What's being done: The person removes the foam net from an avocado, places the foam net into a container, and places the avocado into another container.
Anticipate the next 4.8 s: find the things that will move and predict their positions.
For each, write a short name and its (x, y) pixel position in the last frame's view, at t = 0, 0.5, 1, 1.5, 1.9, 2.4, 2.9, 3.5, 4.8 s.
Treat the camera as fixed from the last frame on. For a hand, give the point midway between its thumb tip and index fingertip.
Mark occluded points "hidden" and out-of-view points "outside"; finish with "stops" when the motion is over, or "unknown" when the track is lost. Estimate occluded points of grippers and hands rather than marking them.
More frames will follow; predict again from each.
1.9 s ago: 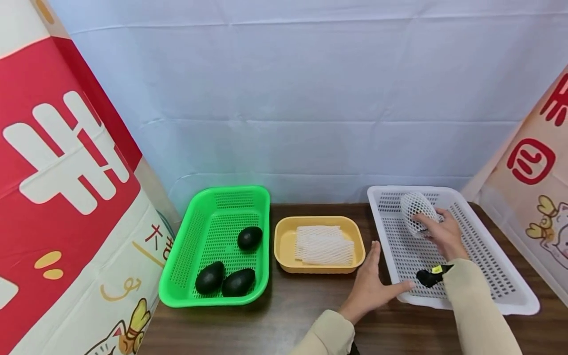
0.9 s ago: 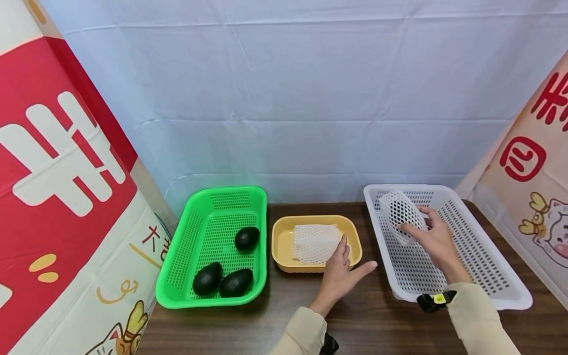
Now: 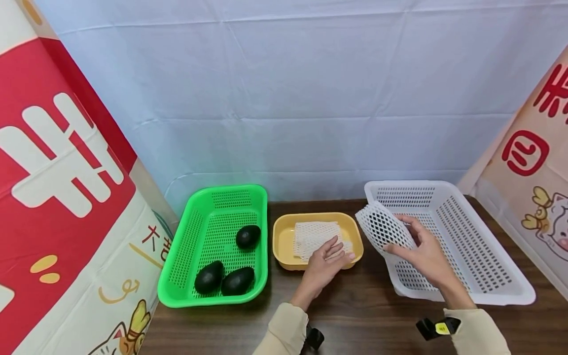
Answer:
white foam net sleeve: (385, 230) (371, 251) (358, 273) (351, 277) (343, 274) (339, 279) (332, 288) (321, 305) (315, 319)
dark green avocado: (385, 230) (371, 251) (357, 272) (350, 276) (342, 274) (338, 279) (332, 288) (321, 305) (312, 319)
left hand: (352, 245) (350, 249) (350, 255) (348, 263) (338, 263) (334, 269) (328, 279) (317, 298) (298, 302)
right hand: (395, 232) (380, 251) (368, 271) (362, 273) (361, 272) (364, 275) (359, 283) (344, 299) (337, 311)

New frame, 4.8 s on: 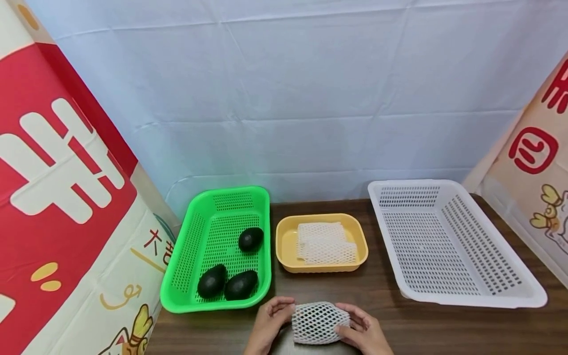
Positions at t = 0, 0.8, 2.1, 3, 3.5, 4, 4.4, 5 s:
white foam net sleeve: (319, 322) (320, 323) (335, 325) (347, 316) (344, 286) (335, 248) (327, 242) (319, 242)
dark green avocado: (317, 322) (318, 323) (313, 324) (296, 322) (292, 299) (269, 273) (244, 256) (221, 224)
left hand: (302, 305) (311, 319) (313, 318) (297, 316) (292, 296) (269, 272) (245, 254) (226, 222)
right hand: (342, 315) (343, 315) (355, 316) (374, 302) (378, 279) (360, 244) (345, 234) (332, 242)

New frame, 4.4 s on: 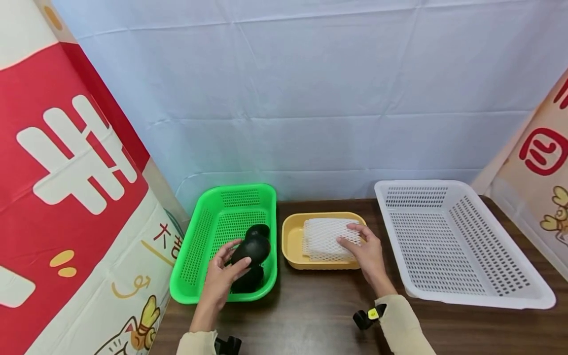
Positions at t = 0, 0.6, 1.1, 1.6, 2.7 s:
dark green avocado: (251, 251) (229, 219) (228, 221) (228, 236) hidden
left hand: (251, 249) (233, 217) (235, 215) (236, 231) unknown
right hand: (351, 232) (337, 240) (336, 245) (335, 248) unknown

